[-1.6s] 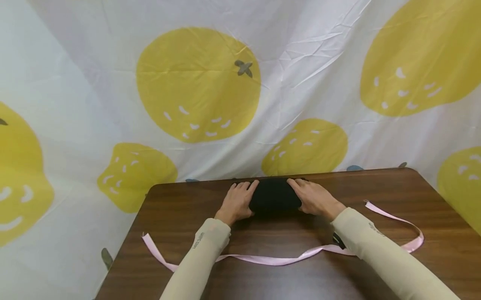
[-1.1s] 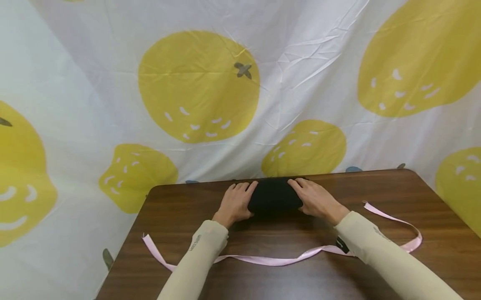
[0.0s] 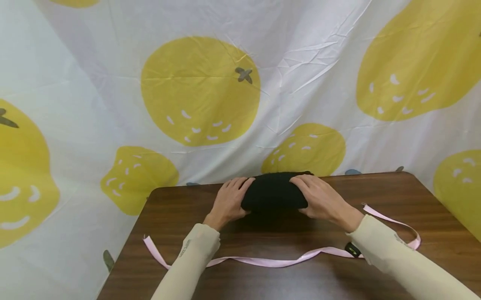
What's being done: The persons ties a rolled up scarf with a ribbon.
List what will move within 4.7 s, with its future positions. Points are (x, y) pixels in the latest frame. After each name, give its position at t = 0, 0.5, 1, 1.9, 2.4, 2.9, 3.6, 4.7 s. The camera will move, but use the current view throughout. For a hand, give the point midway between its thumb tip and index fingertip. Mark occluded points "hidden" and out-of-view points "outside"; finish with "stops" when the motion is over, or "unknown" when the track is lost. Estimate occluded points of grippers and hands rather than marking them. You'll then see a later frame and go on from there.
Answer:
black rolled-up scarf: (274, 193) (274, 195) (276, 201) (282, 215) (287, 221) (288, 230) (288, 240) (284, 247)
left hand: (254, 191) (253, 193) (255, 194) (265, 198) (272, 203) (275, 210) (276, 217) (273, 221)
right hand: (295, 193) (295, 197) (294, 205) (293, 228) (293, 240) (290, 251) (285, 268) (265, 284)

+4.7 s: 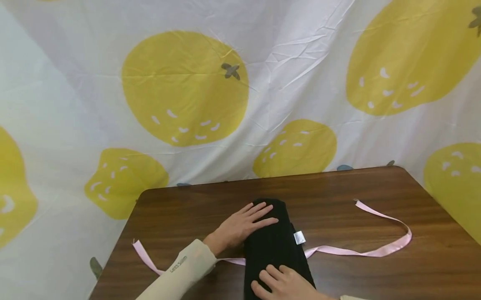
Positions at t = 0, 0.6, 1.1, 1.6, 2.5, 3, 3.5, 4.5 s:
left hand: (265, 220) (266, 221) (267, 221) (264, 219) (241, 221) (235, 228) (233, 241) (231, 244)
right hand: (257, 286) (256, 289) (256, 290) (256, 289) (279, 246) (303, 225) (308, 230) (312, 235)

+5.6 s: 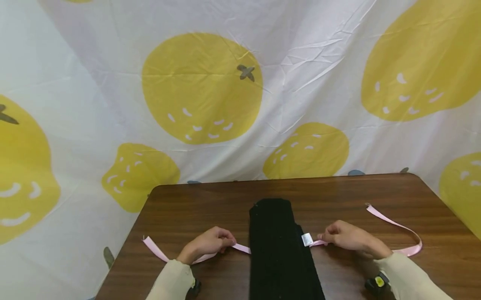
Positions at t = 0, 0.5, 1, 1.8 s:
right hand: (321, 236) (325, 243) stops

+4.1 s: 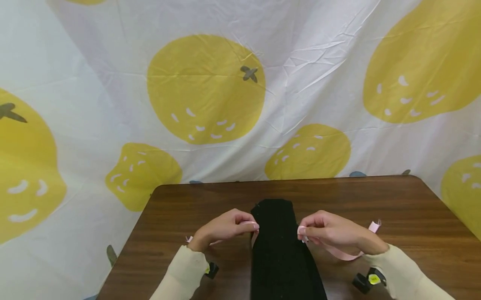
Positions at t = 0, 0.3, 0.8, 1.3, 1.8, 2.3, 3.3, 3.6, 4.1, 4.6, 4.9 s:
pink satin ribbon: (302, 232) (295, 229) (287, 225) (282, 222) (280, 219) (281, 216) (280, 213) (279, 214) (278, 215) stops
left hand: (259, 226) (262, 226) (270, 226) (270, 225) (273, 220) (279, 211) (276, 204) (276, 204) (273, 204) (269, 200) (266, 198)
right hand: (301, 231) (295, 230) (285, 226) (278, 224) (276, 224) (275, 221) (276, 217) stops

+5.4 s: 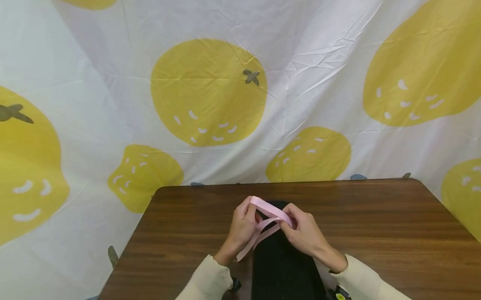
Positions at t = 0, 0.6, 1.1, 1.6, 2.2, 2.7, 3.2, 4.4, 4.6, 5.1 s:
pink satin ribbon: (280, 217) (280, 221) (279, 222) (279, 225) (280, 227) stops
left hand: (262, 201) (254, 199) (246, 199) (234, 199) (222, 201) (211, 203) (200, 204) (192, 217) (191, 219) (190, 224)
right hand: (281, 216) (287, 213) (292, 208) (300, 203) (319, 203) (331, 206) (338, 211) (345, 220) (346, 221) (348, 223)

